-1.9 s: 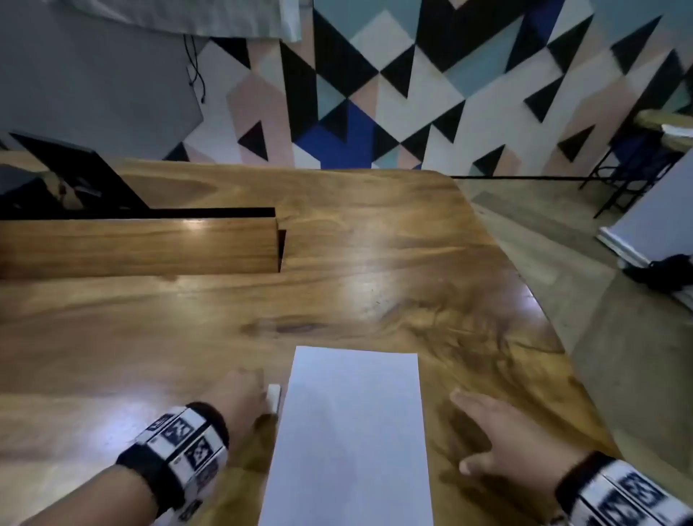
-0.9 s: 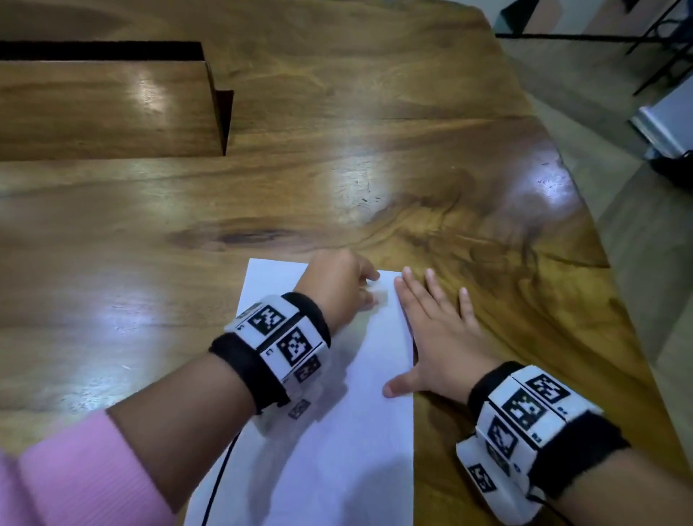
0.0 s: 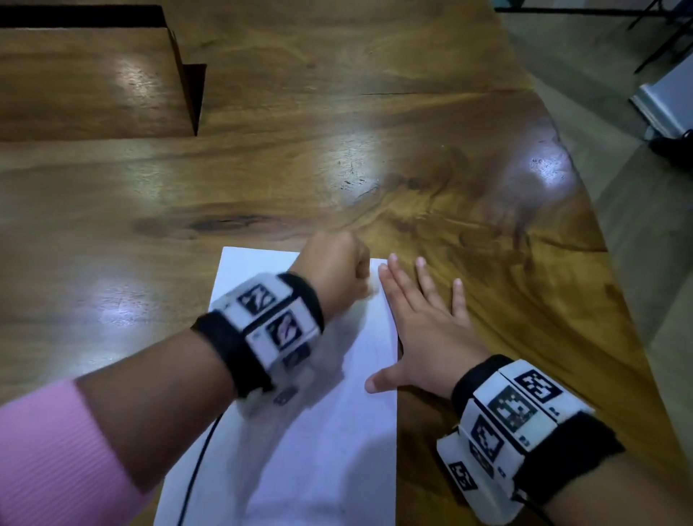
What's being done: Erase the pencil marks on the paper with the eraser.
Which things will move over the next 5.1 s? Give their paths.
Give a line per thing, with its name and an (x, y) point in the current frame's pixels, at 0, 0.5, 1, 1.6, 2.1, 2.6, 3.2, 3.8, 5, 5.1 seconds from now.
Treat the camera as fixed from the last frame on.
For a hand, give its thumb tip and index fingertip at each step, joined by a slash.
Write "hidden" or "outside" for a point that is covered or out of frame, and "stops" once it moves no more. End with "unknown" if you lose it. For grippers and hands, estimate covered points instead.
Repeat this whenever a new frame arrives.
small white eraser: (370, 286) (357, 339) (363, 270) (367, 355) (360, 276) (354, 276) (339, 294) (351, 276) (351, 299) (349, 358)
left hand: (374, 278)/(364, 280) (359, 332)/(352, 335) (369, 268)/(359, 265) (369, 349)/(356, 354) (365, 273)/(356, 274) (360, 273)/(350, 275) (347, 295)/(334, 292) (351, 268)/(345, 273) (352, 290)/(347, 294) (350, 346)/(343, 354)
right hand: (359, 389)/(382, 260) (361, 390)/(382, 261) (359, 391)/(382, 263) (361, 391)/(382, 263) (360, 392)/(383, 264) (359, 390)/(382, 261) (345, 388)/(363, 256) stops

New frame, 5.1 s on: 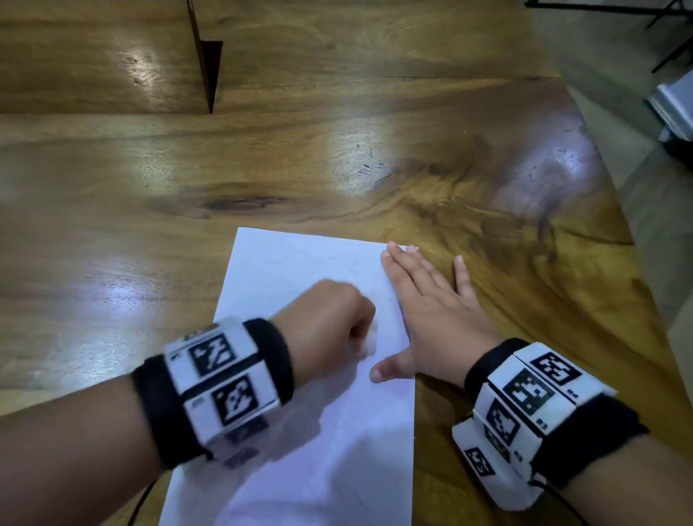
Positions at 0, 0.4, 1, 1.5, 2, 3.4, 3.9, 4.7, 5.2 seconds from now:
small white eraser: (368, 344) (367, 348) (362, 312) (370, 311) (363, 259) (348, 328) (354, 263) (345, 323) (331, 338)
left hand: (368, 332)/(361, 339) (359, 341)/(356, 351) (371, 303)/(361, 297) (368, 309)/(359, 318) (367, 257)/(361, 256) (349, 320)/(340, 319) (355, 263)/(350, 257) (344, 319)/(337, 322) (335, 334)/(321, 332)
right hand: (361, 376)/(383, 244) (361, 376)/(383, 244) (367, 395)/(386, 255) (367, 392)/(385, 256) (366, 393)/(386, 256) (352, 387)/(376, 256) stops

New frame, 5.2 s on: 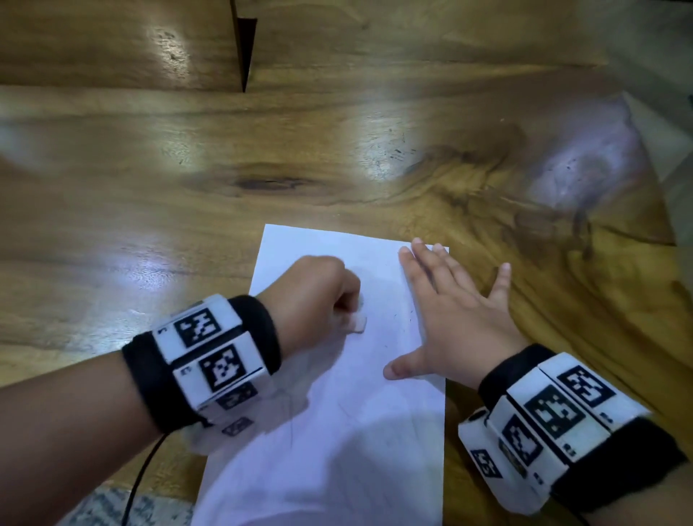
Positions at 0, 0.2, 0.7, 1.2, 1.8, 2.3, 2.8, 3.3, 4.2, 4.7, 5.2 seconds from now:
small white eraser: (357, 321) (357, 317) (357, 336) (359, 254) (367, 294) (366, 329) (363, 253) (345, 337) (346, 277) (346, 321) (358, 271)
left hand: (361, 317)/(347, 314) (361, 315)/(349, 311) (361, 329)/(347, 331) (362, 253)/(357, 252) (363, 288)/(360, 292) (373, 320)/(361, 315) (364, 247)/(360, 241) (350, 333)/(340, 325) (342, 267)/(340, 272) (344, 310)/(338, 310) (356, 266)/(358, 267)
right hand: (376, 373)/(405, 243) (359, 358)/(388, 238) (358, 354)/(387, 233) (356, 355)/(387, 234) (357, 355)/(386, 234) (357, 354)/(386, 232) (356, 355)/(387, 233) (348, 352)/(364, 233) (336, 356)/(361, 235) (338, 354)/(367, 235) (338, 354)/(368, 234)

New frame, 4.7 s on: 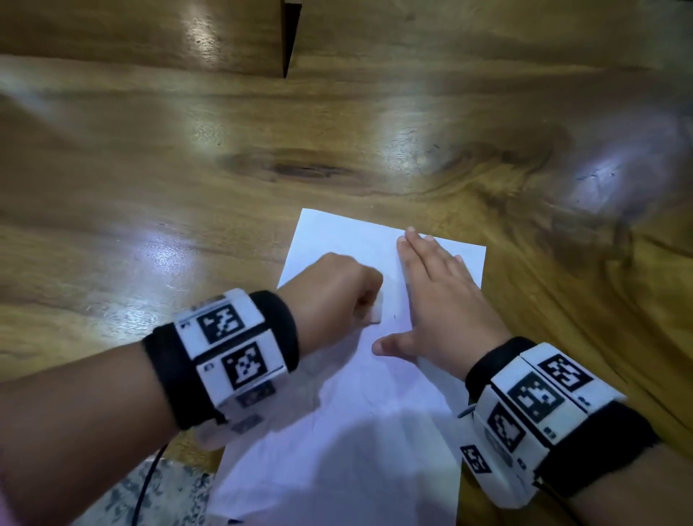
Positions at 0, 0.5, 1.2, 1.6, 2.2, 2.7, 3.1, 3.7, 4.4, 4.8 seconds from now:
small white eraser: (375, 312) (391, 263) (380, 319) (379, 320) (365, 314) (381, 239) (380, 250) (369, 291) (378, 255) (377, 269)
left hand: (373, 301)/(367, 301) (388, 258)/(392, 260) (374, 316)/(365, 319) (379, 317)/(370, 318) (370, 311)/(360, 301) (382, 234)/(376, 229) (382, 242)/(379, 239) (376, 292)/(363, 290) (372, 248)/(368, 251) (375, 262)/(370, 261)
right hand: (364, 344)/(400, 229) (364, 344)/(402, 227) (368, 339)/(408, 224) (367, 338)/(407, 224) (361, 333)/(395, 222) (356, 329)/(398, 219) stops

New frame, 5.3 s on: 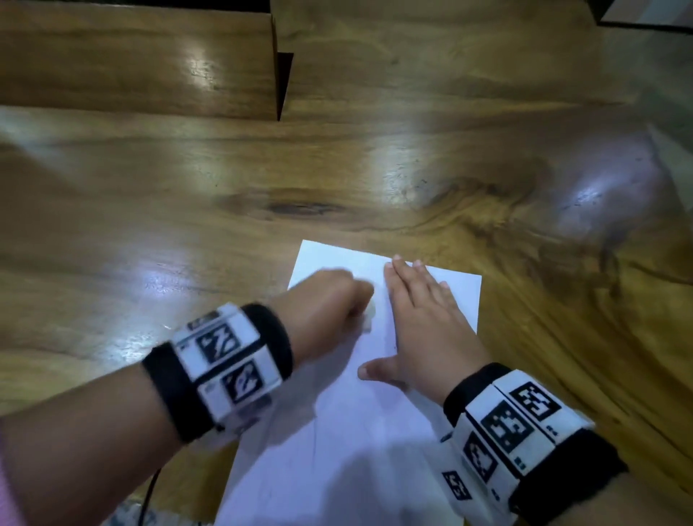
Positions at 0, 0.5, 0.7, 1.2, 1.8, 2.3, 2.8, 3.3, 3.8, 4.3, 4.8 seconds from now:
small white eraser: (367, 317) (364, 353) (370, 284) (365, 292) (347, 286) (361, 268) (346, 333) (363, 360) (354, 272) (336, 295) (355, 264)
left hand: (366, 314)/(355, 315) (359, 342)/(355, 345) (367, 274)/(368, 275) (361, 282)/(351, 286) (353, 286)/(339, 281) (362, 262)/(357, 263) (351, 329)/(338, 325) (362, 358)/(355, 366) (351, 271)/(351, 268) (328, 286)/(336, 280) (358, 259)/(353, 249)
right hand: (350, 364)/(389, 252) (351, 367)/(389, 253) (349, 366)/(389, 252) (350, 367)/(389, 253) (336, 371)/(376, 255) (336, 371)/(376, 252) (357, 372)/(387, 255) (361, 374)/(388, 256) (360, 375)/(390, 256) (359, 375)/(375, 256) (338, 362)/(371, 252)

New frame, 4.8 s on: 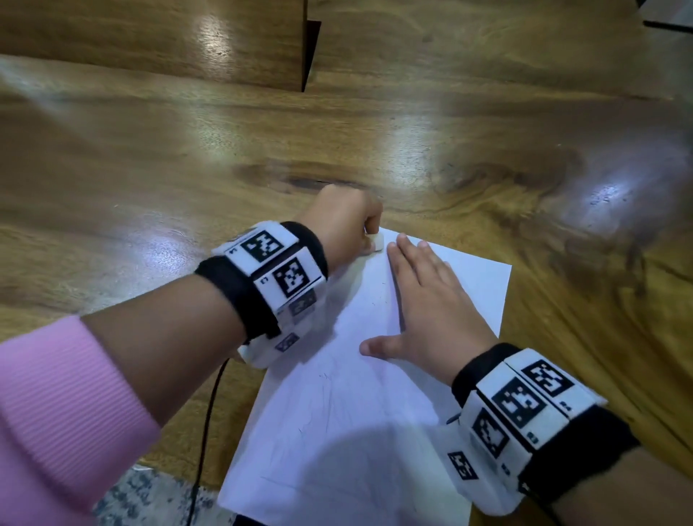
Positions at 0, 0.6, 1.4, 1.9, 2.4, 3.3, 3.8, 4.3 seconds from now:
small white eraser: (375, 243) (357, 336) (351, 271) (355, 249) (364, 246) (349, 244) (345, 248) (341, 247)
left hand: (378, 239)/(374, 228) (362, 333)/(354, 335) (361, 269)/(350, 264) (362, 249)/(352, 241) (370, 242)/(365, 240) (351, 238)/(346, 234) (354, 245)/(344, 244) (350, 240)/(339, 237)
right hand: (352, 341)/(393, 232) (352, 348)/(394, 231) (335, 339)/(373, 225) (337, 338)/(375, 225) (337, 338)/(377, 226) (328, 330)/(365, 224) stops

